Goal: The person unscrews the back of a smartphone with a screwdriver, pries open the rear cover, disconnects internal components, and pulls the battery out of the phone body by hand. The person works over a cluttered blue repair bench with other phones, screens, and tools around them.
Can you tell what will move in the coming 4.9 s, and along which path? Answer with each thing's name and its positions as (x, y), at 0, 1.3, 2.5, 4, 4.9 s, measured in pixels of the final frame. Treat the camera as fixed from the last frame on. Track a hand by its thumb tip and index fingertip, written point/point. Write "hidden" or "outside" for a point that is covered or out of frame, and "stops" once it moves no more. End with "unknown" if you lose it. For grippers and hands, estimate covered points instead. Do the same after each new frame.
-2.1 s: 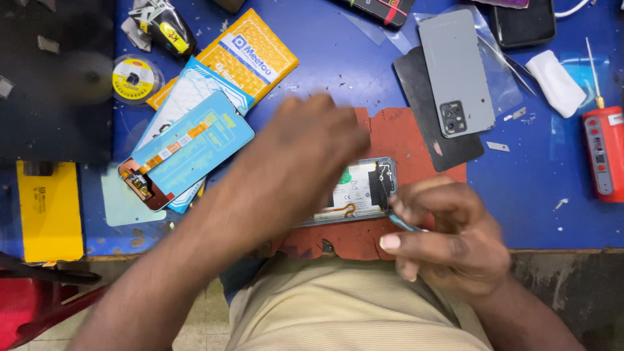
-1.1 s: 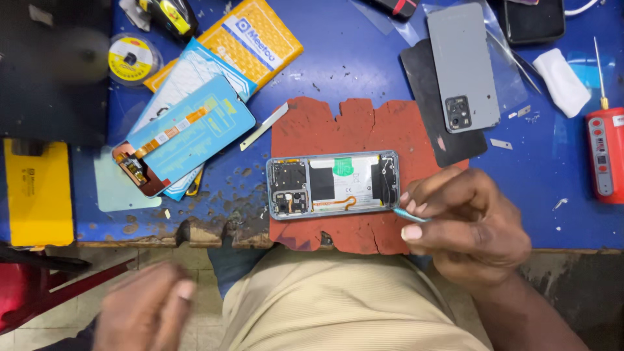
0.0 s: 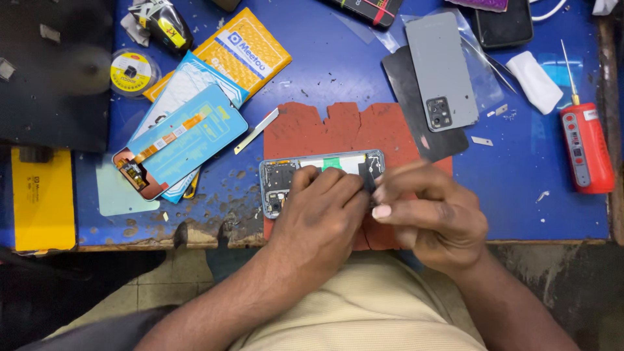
teal precision screwdriver: (380, 202) (390, 198) (471, 174) hidden hidden
opened smartphone with exposed battery: (323, 184) (323, 184) (328, 177) (361, 163) (365, 165)
left hand: (351, 223)/(363, 206) (356, 213)/(359, 208) (291, 190)/(287, 141) (326, 201)/(320, 128) (218, 250)/(216, 235)
right hand: (388, 222)/(386, 213) (406, 202)/(400, 190) (464, 172)/(497, 165) (388, 191)/(371, 177) (403, 173)/(388, 156)

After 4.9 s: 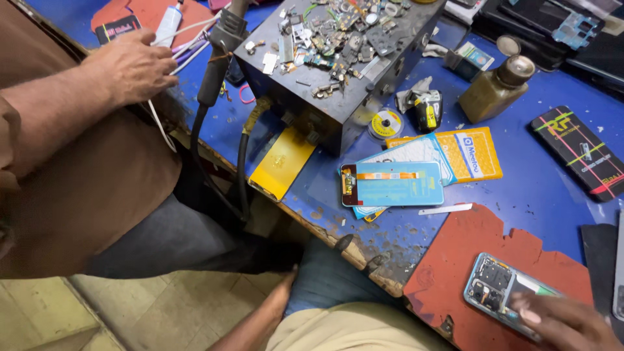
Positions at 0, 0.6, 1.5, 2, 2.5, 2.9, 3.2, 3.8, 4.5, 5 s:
teal precision screwdriver: hidden (521, 329) (529, 334) (566, 325) (558, 316) (523, 294) (524, 285) (535, 287) (533, 287) (549, 313)
left hand: (313, 276)/(316, 262) (457, 308)/(477, 298) (480, 303)/(499, 299) (487, 312)/(497, 304) (481, 302)/(497, 293) (479, 295)/(503, 283) (476, 292)/(504, 280) (478, 291)/(505, 281) (479, 290)/(502, 281) (494, 303)/(505, 287)
right hand: (530, 339)/(526, 312) (551, 347)/(542, 335) (542, 350)/(553, 326) (564, 326)/(599, 308) (550, 318)/(582, 294) (555, 335)/(536, 302) (548, 313)/(533, 286) (552, 310)/(548, 289) (546, 309)/(541, 285) (561, 324)/(582, 306)

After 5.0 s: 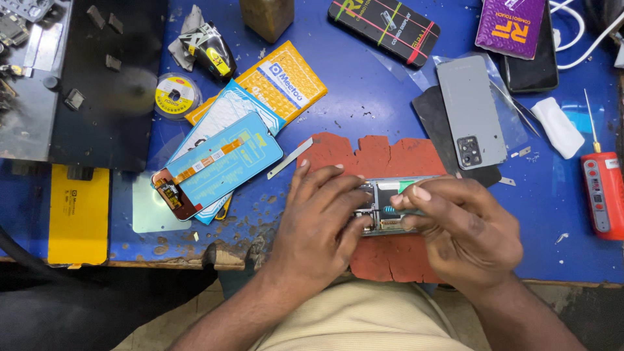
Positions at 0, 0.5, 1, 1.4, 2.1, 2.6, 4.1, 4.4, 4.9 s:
teal precision screwdriver: (400, 210) (405, 178) (372, 182) (389, 178) (388, 176) (384, 180) (382, 173) (357, 183) (360, 173)
left hand: (363, 222)/(363, 203) (348, 211)/(350, 202) (332, 191)/(334, 184) (355, 127)/(361, 112) (354, 176)/(356, 170) (349, 176)/(353, 171) (338, 190)/(345, 175) (340, 191)/(344, 175) (336, 191)/(350, 166)
right hand: (415, 208)/(414, 194) (407, 176)/(410, 147) (410, 188)/(382, 180) (410, 179)/(391, 164) (411, 174)/(393, 151) (399, 180)/(384, 162) (382, 168)/(382, 145) (368, 196)/(353, 187) (377, 186)/(359, 164)

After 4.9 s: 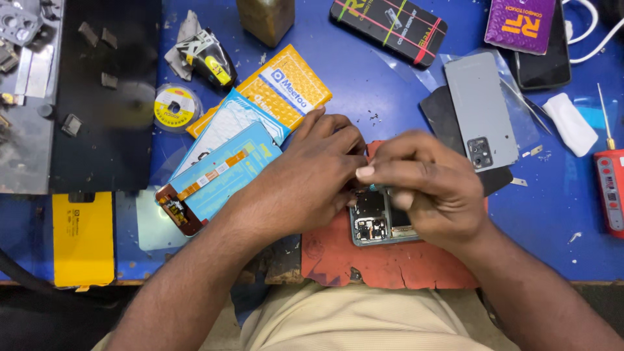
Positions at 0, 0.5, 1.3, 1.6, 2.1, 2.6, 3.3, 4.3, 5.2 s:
teal precision screwdriver: (374, 185) (375, 185) (381, 188) (409, 180) (380, 190) (361, 192) hidden (366, 190) (380, 228)
left hand: (348, 202)/(361, 175) (350, 201)/(360, 179) (350, 196)/(352, 186) (360, 178)/(365, 169) (348, 136)/(360, 129) (349, 215)/(363, 181) (345, 213)/(361, 179) (342, 205)/(351, 180) (348, 135)/(368, 123)
right hand: (391, 197)/(374, 177) (393, 181)/(370, 165) (406, 191)/(383, 171) (419, 176)/(422, 156) (398, 189)/(380, 162) (390, 203)/(363, 201) (379, 192)/(359, 182) (398, 194)/(369, 176) (406, 225)/(398, 210)

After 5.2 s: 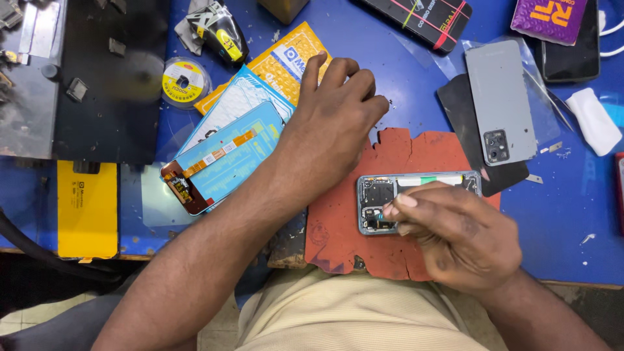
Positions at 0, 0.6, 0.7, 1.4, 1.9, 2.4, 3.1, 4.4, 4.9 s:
teal precision screwdriver: (387, 216) (391, 244) (388, 243) (369, 232) (371, 217) (371, 226) (388, 225) (399, 253) (379, 240)
left hand: (360, 120)/(381, 108) (370, 188)/(381, 176) (370, 187)/(378, 178) (370, 185)/(378, 178) (370, 187)/(376, 179) (368, 189)/(378, 178) (367, 183)/(380, 177) (380, 188)/(391, 178) (383, 193)/(392, 181)
right hand: (414, 216)/(408, 199) (365, 262)/(357, 245) (366, 266)/(358, 252) (371, 283)/(360, 251) (390, 236)/(368, 225) (391, 236)/(366, 236) (413, 225)/(402, 213) (379, 277)/(380, 266) (394, 257)/(378, 258)

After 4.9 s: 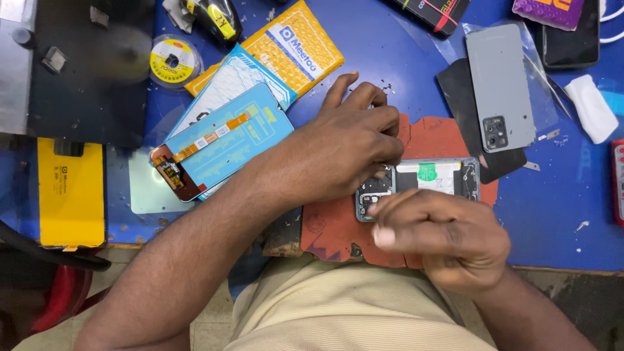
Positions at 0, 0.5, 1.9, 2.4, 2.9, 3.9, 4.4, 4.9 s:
teal precision screwdriver: (378, 222) (383, 207) (439, 216) (433, 221) (421, 236) (450, 220) (418, 218) (393, 221)
left hand: (380, 177)/(390, 165) (379, 177)/(388, 165) (380, 128)/(380, 116) (375, 102)/(379, 93) (380, 129)/(389, 120) (389, 148)/(397, 136) (377, 120)/(381, 102) (379, 167)/(379, 161)
right hand: (393, 240)/(377, 239) (398, 227)/(393, 210) (439, 212)/(460, 191) (436, 219)/(451, 203) (410, 254)/(415, 243) (459, 217)/(487, 201) (428, 221)/(443, 205) (407, 223)/(415, 209)

